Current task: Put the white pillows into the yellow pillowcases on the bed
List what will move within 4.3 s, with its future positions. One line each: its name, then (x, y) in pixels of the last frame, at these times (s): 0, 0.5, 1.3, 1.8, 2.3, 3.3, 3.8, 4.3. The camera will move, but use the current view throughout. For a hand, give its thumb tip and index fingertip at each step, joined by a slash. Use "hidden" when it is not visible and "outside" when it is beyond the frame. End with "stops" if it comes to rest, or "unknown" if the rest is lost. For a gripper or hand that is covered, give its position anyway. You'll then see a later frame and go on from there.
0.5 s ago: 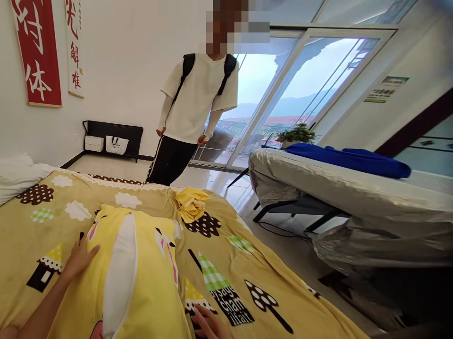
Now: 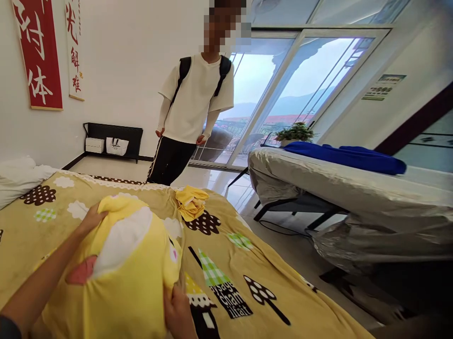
white pillow in yellow pillowcase: (117, 268) (96, 282) (91, 276) (94, 276) (96, 271) (106, 256) (109, 254) (98, 252)
left hand: (108, 213)/(110, 204) (94, 231)/(101, 225) (148, 247)/(151, 247) (150, 251)/(153, 244) unknown
right hand: (155, 281)/(155, 293) (134, 284)/(130, 272) (159, 234)/(156, 232) (158, 230)/(155, 230) (164, 228)/(160, 228) (169, 232)/(163, 231) (167, 231)/(161, 227) (154, 226)/(154, 232)

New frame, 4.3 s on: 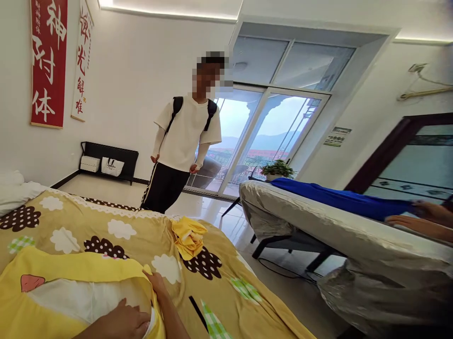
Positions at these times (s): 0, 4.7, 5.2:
white pillow in yellow pillowcase: (78, 299) outside outside
left hand: (147, 320)/(150, 327) outside (27, 266)/(21, 275)
right hand: (147, 264)/(147, 272) outside (161, 294)/(160, 308)

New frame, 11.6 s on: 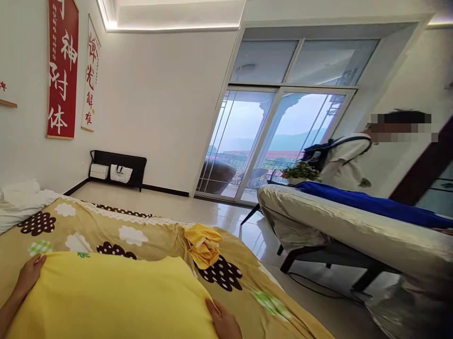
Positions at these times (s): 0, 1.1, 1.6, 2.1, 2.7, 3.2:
white pillow in yellow pillowcase: (117, 299) (114, 316) (107, 326) (111, 321) (114, 291) (118, 292)
left hand: (47, 255)/(47, 258) (31, 305)/(35, 284) (73, 310)/(73, 286) (34, 305)/(43, 282) (86, 259)/(86, 255) (78, 259)/(77, 252)

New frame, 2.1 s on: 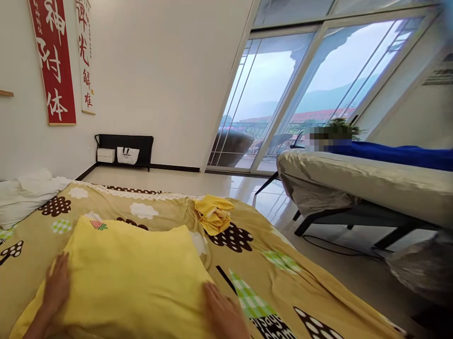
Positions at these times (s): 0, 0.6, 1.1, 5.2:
white pillow in yellow pillowcase: (131, 281) (132, 262) (135, 263) (351, 307)
empty yellow pillowcase: (214, 214) (214, 214) (214, 214) (114, 242)
left hand: (65, 271)/(69, 254) (103, 234)/(103, 231) (96, 234)/(95, 229) unknown
right hand: (210, 303)/(200, 286) (161, 243)/(163, 238) (174, 246)/(176, 242) (202, 204)/(185, 184)

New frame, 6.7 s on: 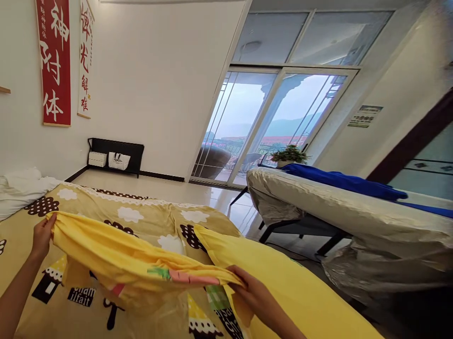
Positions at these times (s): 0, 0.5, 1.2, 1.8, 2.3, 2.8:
empty yellow pillowcase: (138, 268) (122, 298) (105, 300) (114, 308) (114, 308) (143, 281)
left hand: (58, 215)/(56, 221) (47, 247)/(44, 249) (79, 331)/(79, 331) (83, 316)/(94, 295) (80, 268)/(86, 268) (77, 223)/(76, 227)
right hand: (223, 278)/(221, 276) (216, 334)/(204, 309) (147, 313)/(150, 303) (151, 288)/(150, 287) (135, 299)/(135, 303) (221, 210)/(221, 221)

